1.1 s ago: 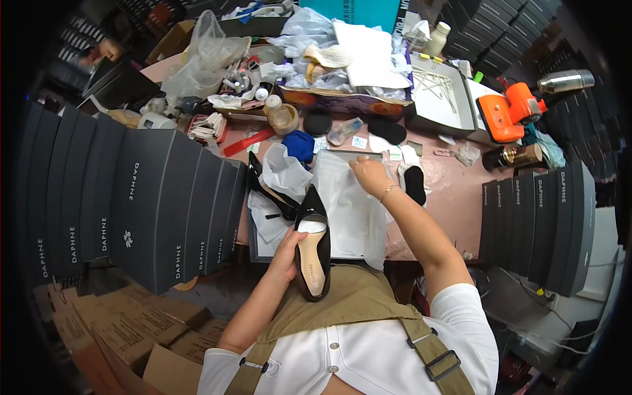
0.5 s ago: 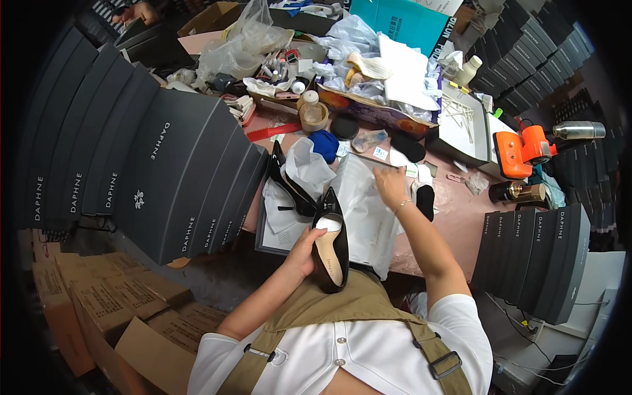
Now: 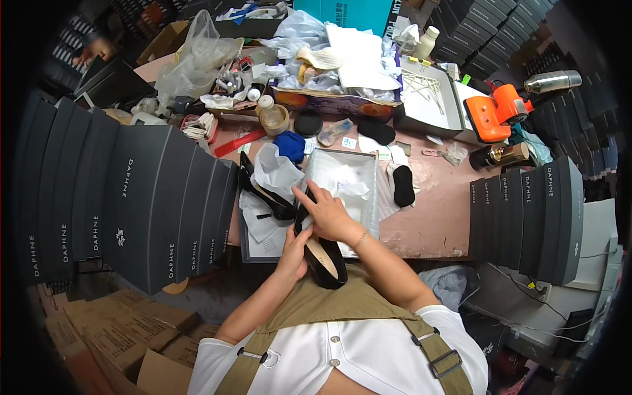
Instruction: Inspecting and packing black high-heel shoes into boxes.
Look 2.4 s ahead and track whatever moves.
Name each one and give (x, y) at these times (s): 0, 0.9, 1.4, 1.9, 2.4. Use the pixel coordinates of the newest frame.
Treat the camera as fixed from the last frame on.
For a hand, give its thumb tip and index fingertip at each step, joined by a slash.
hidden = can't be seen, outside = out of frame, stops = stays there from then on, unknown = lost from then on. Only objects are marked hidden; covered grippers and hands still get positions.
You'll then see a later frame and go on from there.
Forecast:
black patent high-heel shoe: (320, 247) (326, 231) (333, 227) (289, 258) (314, 226)
left hand: (309, 224)/(304, 216) (318, 219)/(312, 204) (325, 222)/(314, 195) (335, 253)/(346, 248) (313, 217)/(330, 220)
right hand: (312, 216)/(302, 185) (329, 224)/(332, 204) (338, 203)/(349, 165) (315, 246)/(302, 241) (403, 191)/(412, 175)

